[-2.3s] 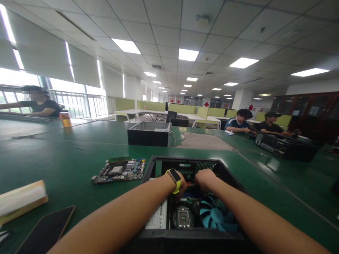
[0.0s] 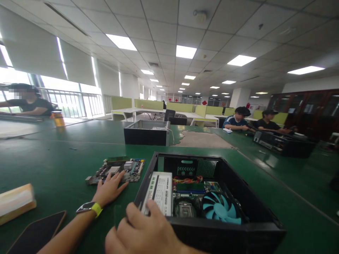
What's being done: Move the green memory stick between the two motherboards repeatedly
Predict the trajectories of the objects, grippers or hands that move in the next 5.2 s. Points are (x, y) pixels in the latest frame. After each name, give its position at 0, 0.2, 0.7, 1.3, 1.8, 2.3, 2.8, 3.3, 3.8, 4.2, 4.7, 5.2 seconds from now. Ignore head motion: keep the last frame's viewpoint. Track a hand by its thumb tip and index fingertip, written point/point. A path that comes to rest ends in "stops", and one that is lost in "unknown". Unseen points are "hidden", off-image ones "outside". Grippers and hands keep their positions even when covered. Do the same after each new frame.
loose motherboard: (117, 172) (116, 171) (122, 174) (181, 225) (182, 223) (182, 222) (182, 221) (181, 218) (181, 217) (182, 219) (183, 214) (167, 199)
black computer case with teal fan: (204, 201) (220, 185) (240, 158) stops
green memory stick: hidden hidden hidden (196, 189) (193, 193) (193, 192) (193, 193) (193, 193) (194, 192) (195, 191) (201, 186) (224, 169)
green memory stick: (117, 159) (117, 159) (117, 159) (155, 180) (175, 191) (176, 191) (176, 191) (176, 190) (177, 189) (177, 190) (126, 165) (126, 165)
left hand: (126, 182)/(125, 171) (125, 182)/(125, 171) (130, 186)/(130, 176) (178, 195)/(179, 183) (167, 189)/(170, 188) (167, 189)/(169, 189) (165, 190)/(168, 190) (166, 190)/(169, 189) (165, 188)/(168, 190) (165, 190)/(170, 187) (201, 236)/(204, 218) (184, 224)/(190, 207)
right hand: outside/(115, 241) (164, 195)/(161, 187) (223, 161)/(221, 162) (192, 188)/(195, 186) (191, 193)/(192, 195) (192, 193)/(191, 195) (192, 193)/(192, 195) (191, 193)/(191, 192) (192, 193)/(192, 194) (191, 192)/(193, 185) (201, 185)/(198, 181) (237, 151)/(236, 153)

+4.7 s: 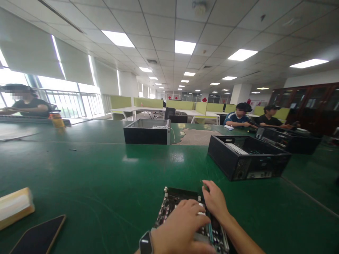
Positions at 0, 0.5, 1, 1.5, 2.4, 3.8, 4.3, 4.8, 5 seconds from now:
loose motherboard: (188, 219) (170, 202) (132, 178) (126, 181) (126, 181) (126, 181) (124, 181) (123, 181) (126, 179)
black computer case with teal fan: (247, 157) (247, 157) (248, 159) (221, 200) (203, 212) (203, 212) (203, 212) (206, 212) (214, 205)
green memory stick: (206, 187) (228, 169) (246, 154) (206, 207) hidden hidden outside (167, 228) outside
left hand: (208, 242)/(210, 222) (189, 227)/(195, 209) (157, 181)/(157, 169) (189, 148)/(189, 142) (190, 206)/(185, 196) (194, 188)/(194, 184) unknown
right hand: (205, 185)/(202, 181) (242, 149)/(241, 151) (243, 154)/(241, 154) (195, 212)/(190, 198) (209, 191)/(206, 188) (204, 188)/(206, 182) (144, 238)/(149, 226) outside (137, 243)/(140, 231)

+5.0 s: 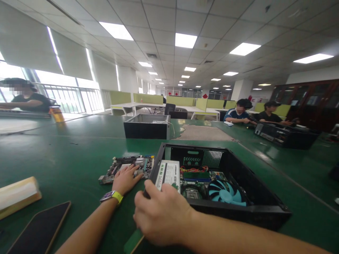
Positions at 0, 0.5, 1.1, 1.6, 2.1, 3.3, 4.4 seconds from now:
loose motherboard: (127, 169) (127, 169) (159, 186) (176, 212) (176, 201) (177, 211) (177, 213)
black computer case with teal fan: (209, 190) (242, 161) (255, 155) stops
green memory stick: (135, 241) (204, 162) (208, 172) (192, 184) (189, 184) stops
green memory stick: (127, 159) (127, 159) (127, 159) (127, 159) (132, 158) (175, 182) (175, 184)
left hand: (142, 174)/(139, 166) (142, 174)/(138, 166) (174, 199)/(172, 185) (171, 183)/(170, 178) (133, 161)/(131, 158) (168, 182)/(168, 182) (165, 184)/(165, 184)
right hand: (137, 221)/(141, 212) (205, 158)/(203, 159) (207, 171)/(204, 171) (192, 185)/(189, 182) (192, 186)/(188, 182) (192, 187)/(187, 177) (190, 186)/(186, 180)

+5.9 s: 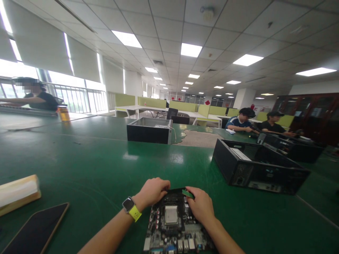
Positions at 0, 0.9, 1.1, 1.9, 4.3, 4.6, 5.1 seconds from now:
loose motherboard: (176, 223) (176, 223) (176, 222) (162, 199) (129, 166) stops
black computer case with teal fan: (258, 167) (258, 167) (258, 167) (256, 166) (202, 203) stops
green memory stick: (175, 191) (174, 191) (174, 191) (128, 155) stops
left hand: (166, 193)/(168, 192) (165, 194)/(166, 192) (167, 192)/(170, 187) (181, 222)/(182, 208) (187, 201)/(183, 196) (194, 192)/(191, 185) (137, 169)/(135, 162)
right hand: (190, 196)/(186, 188) (190, 196)/(186, 189) (190, 196)/(186, 188) (241, 154)/(242, 156) (207, 186)/(205, 182) (204, 181)/(206, 177) (164, 214)/(151, 204)

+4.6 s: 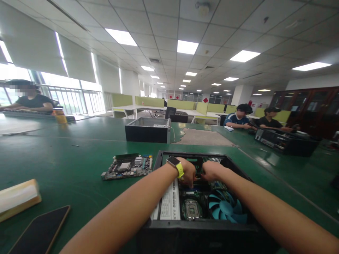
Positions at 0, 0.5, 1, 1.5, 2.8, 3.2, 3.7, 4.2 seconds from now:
loose motherboard: (128, 167) (127, 168) (128, 167) (128, 168) (173, 213) (173, 213) (173, 211) (171, 202)
black computer case with teal fan: (201, 200) (201, 200) (208, 197) (237, 165) (245, 157) stops
green memory stick: hidden hidden (130, 219) (205, 169) (184, 185) (183, 186) (186, 182) hidden
green memory stick: (127, 157) (127, 157) (127, 157) (127, 157) (168, 187) (167, 186) (173, 185) (164, 180)
left hand: (193, 191)/(190, 184) (137, 170)/(134, 163) (138, 172)/(135, 170) (136, 174)/(134, 172) (155, 188)/(158, 189) (157, 186)/(159, 188) (170, 194)/(170, 185) (186, 224)/(186, 214)
right hand: (204, 179)/(205, 175) (163, 214)/(150, 205) (127, 236)/(128, 225) (204, 168)/(199, 164) (185, 188)/(181, 181) (184, 189)/(180, 184) (187, 183)/(184, 181) (234, 148)/(234, 150)

